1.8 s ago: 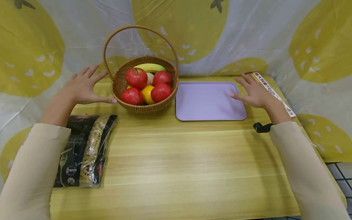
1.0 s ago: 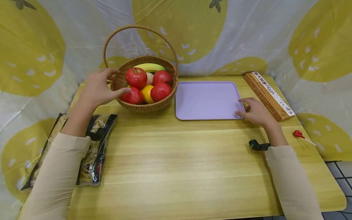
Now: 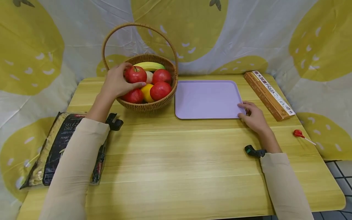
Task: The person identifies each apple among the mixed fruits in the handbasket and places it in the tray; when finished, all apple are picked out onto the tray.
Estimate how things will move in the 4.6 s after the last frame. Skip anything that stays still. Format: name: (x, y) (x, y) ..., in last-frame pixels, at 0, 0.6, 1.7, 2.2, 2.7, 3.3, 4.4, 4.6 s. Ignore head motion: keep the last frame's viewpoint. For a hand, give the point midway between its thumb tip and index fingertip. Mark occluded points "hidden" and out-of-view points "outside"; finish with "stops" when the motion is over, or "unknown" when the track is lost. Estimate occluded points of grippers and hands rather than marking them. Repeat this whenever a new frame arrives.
red apple: (136, 75) (138, 75) (149, 73) (176, 77) (199, 81) (198, 82) (194, 84) (196, 84)
left hand: (134, 73) (137, 72) (149, 71) (177, 74) (197, 79) (196, 80) (190, 82) (191, 83)

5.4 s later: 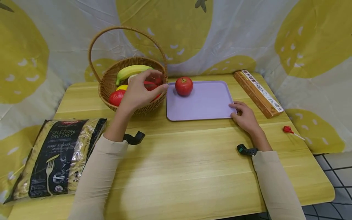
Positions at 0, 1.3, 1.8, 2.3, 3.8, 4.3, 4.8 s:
red apple: (152, 91) (152, 91) (153, 91) (153, 91) (173, 84) (194, 89) (204, 89)
left hand: (161, 81) (151, 85) (152, 86) (151, 85) (174, 83) (194, 88) (203, 88)

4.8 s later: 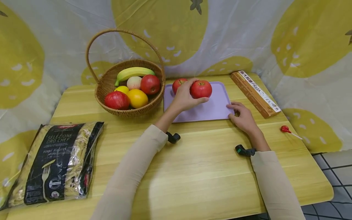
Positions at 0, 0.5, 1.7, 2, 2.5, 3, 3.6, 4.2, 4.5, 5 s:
left hand: (200, 89) (202, 87) (198, 89) (197, 93) (187, 89) (149, 83) (117, 88) (116, 91) (118, 94) (119, 96)

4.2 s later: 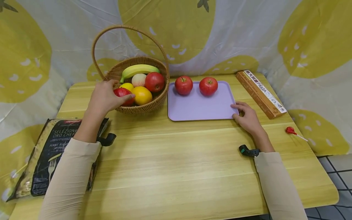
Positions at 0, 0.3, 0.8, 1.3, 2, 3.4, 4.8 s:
red apple: (124, 96) (125, 96) (126, 95) (128, 94) (127, 90) (168, 85) (187, 101)
left hand: (121, 88) (123, 91) (124, 93) (129, 94) (127, 89) (169, 84) (186, 99)

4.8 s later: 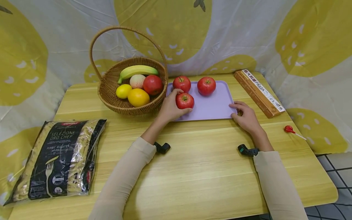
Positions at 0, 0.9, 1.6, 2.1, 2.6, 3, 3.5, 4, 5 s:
left hand: (184, 100) (180, 104) (163, 85) (152, 79) (148, 76) (149, 75) (148, 77) (151, 82) (152, 82)

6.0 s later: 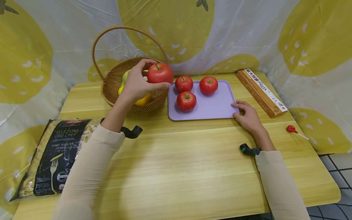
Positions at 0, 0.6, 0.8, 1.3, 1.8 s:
red apple: (160, 75) (197, 83) (203, 87) (213, 94) (215, 101)
left hand: (160, 73) (197, 82) (203, 86) (212, 92) (212, 99)

